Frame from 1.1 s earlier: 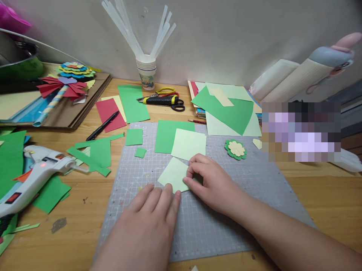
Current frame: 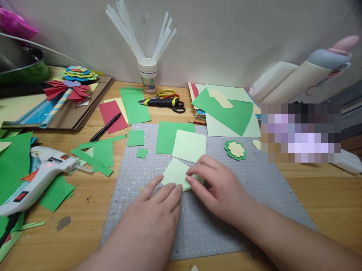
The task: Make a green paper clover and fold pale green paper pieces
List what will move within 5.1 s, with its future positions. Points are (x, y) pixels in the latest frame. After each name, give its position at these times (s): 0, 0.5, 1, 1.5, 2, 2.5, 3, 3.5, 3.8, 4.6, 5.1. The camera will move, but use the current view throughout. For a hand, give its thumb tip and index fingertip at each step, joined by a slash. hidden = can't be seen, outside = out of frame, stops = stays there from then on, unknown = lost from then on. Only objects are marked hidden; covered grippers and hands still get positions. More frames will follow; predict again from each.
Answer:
pale green folded paper piece: (177, 174) (181, 175) (182, 175) (185, 176) (180, 176) (183, 167) (188, 170) (179, 175) (176, 177) stops
left hand: (180, 219)/(183, 202) (175, 222)/(184, 200) (177, 211)/(186, 192) (171, 187)/(173, 187) (176, 176)/(177, 160) (170, 165)/(168, 163) (178, 185)/(190, 192) (180, 191)/(181, 198) (176, 196)/(176, 205) (173, 182)/(166, 187) (170, 180)/(164, 185)
right hand: (189, 181)/(188, 185) (192, 202)/(185, 196) (201, 197)/(198, 199) (199, 189)/(203, 200) (194, 188)/(198, 188) (193, 176)/(191, 194) (192, 173)/(196, 191) (195, 189)/(190, 194) (194, 203)/(189, 203) (193, 201)/(180, 199) (192, 206)/(178, 197)

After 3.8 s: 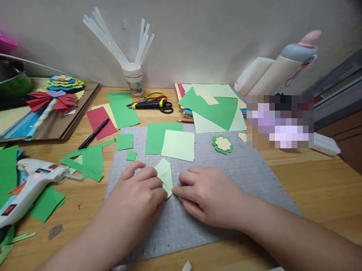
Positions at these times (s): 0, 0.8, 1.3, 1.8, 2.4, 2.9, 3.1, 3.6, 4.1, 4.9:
pale green folded paper piece: (165, 175) (164, 175) (163, 175) (163, 175) (164, 175) (163, 175) (164, 176) (162, 178) (166, 171) (176, 193)
left hand: (164, 194)/(165, 202) (162, 181)/(156, 186) (159, 179)/(154, 185) (160, 179)/(153, 183) (163, 178)/(153, 183) (161, 178)/(153, 182) (162, 179)/(153, 183) (160, 173)/(152, 178) (163, 172)/(157, 179) (173, 182)/(169, 190)
right hand: (182, 198)/(178, 199) (181, 197)/(169, 196) (180, 202)/(167, 194) (180, 202)/(167, 194) (172, 206)/(168, 198) (155, 217)/(154, 201) (168, 199)/(173, 203) (175, 192)/(187, 200) (173, 181)/(182, 183) (177, 177)/(184, 182)

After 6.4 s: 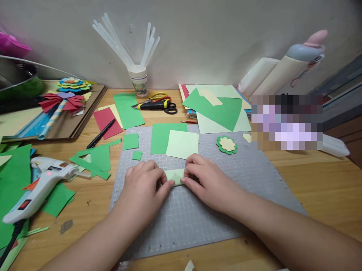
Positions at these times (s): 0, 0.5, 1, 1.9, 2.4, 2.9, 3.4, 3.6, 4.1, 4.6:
left hand: (172, 180)/(165, 187) (170, 177)/(164, 185) (172, 178)/(166, 186) (170, 177)/(163, 184) (170, 175)/(163, 183) (171, 174)/(178, 176) (164, 170)/(176, 175) stops
right hand: (183, 179)/(187, 182) (182, 174)/(187, 180) (182, 173)/(187, 180) (183, 173)/(188, 179) (183, 172)/(188, 179) (183, 172)/(187, 178) (176, 196)/(172, 188) (171, 200)/(166, 189) (171, 206)/(168, 185) (192, 192)/(191, 190)

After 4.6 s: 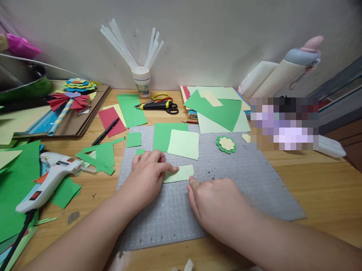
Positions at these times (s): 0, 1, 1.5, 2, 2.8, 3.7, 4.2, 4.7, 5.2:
pale green folded paper piece: (177, 174) (176, 176) (177, 175) (182, 182) (177, 184) (176, 181) (177, 182) (180, 183) (183, 187)
left hand: (165, 168)/(177, 171) (177, 184)/(178, 172) (177, 173)/(168, 181) (175, 172)/(173, 176) (176, 176)/(175, 177) (174, 171)/(170, 177) (173, 174)/(170, 179) (176, 176)/(172, 181) (177, 178)/(173, 184)
right hand: (191, 188)/(191, 186) (183, 180)/(180, 173) (183, 171)/(186, 177) (182, 172)/(184, 181) (182, 177)/(183, 187) (179, 175)/(183, 186) (180, 177)/(180, 185) (181, 177)/(185, 187) (182, 179)/(189, 190)

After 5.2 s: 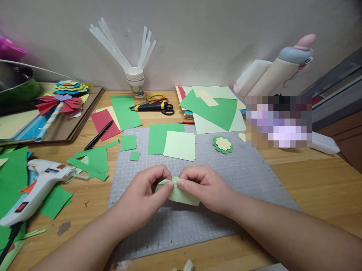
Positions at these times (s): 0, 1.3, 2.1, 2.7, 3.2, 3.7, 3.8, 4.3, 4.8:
pale green folded paper piece: (179, 192) (177, 183) (175, 188) (176, 193) (179, 190) (176, 190) (176, 190) (182, 187) (187, 179)
left hand: (172, 182)/(169, 189) (175, 180)/(176, 176) (175, 181)/(171, 186) (177, 183)/(172, 188) (175, 182)/(167, 192) (175, 180)/(168, 188) (175, 180)/(170, 187) (177, 177)/(169, 186) (177, 176)/(175, 184)
right hand: (177, 183)/(185, 195) (182, 174)/(183, 180) (180, 180)/(181, 186) (178, 181)/(181, 189) (177, 179)/(181, 184) (178, 180)/(182, 189) (177, 182)/(183, 191) (176, 182)/(180, 185) (175, 182)/(173, 187)

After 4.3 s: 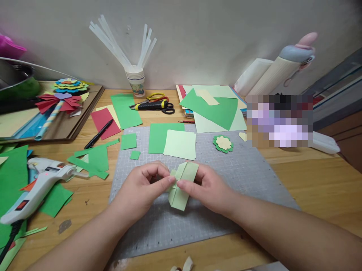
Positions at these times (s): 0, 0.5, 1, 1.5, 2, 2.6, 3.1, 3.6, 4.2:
pale green folded paper piece: (182, 186) (188, 178) (190, 173) (191, 176) (191, 178) (189, 180) (189, 177) (187, 180) (188, 181)
left hand: (177, 176)/(170, 184) (177, 175)/(175, 183) (179, 180)/(180, 177) (180, 182)/(177, 182) (180, 182)/(176, 184) (181, 181)/(173, 187) (181, 181)/(175, 189) (177, 184)/(173, 190) (175, 184)/(173, 189)
right hand: (176, 180)/(180, 184) (176, 181)/(173, 186) (180, 175)/(181, 181) (180, 178)/(179, 184) (179, 180)/(180, 188) (178, 183)/(179, 191) (179, 183)/(183, 191) (177, 188)/(185, 193) (176, 188)/(184, 197)

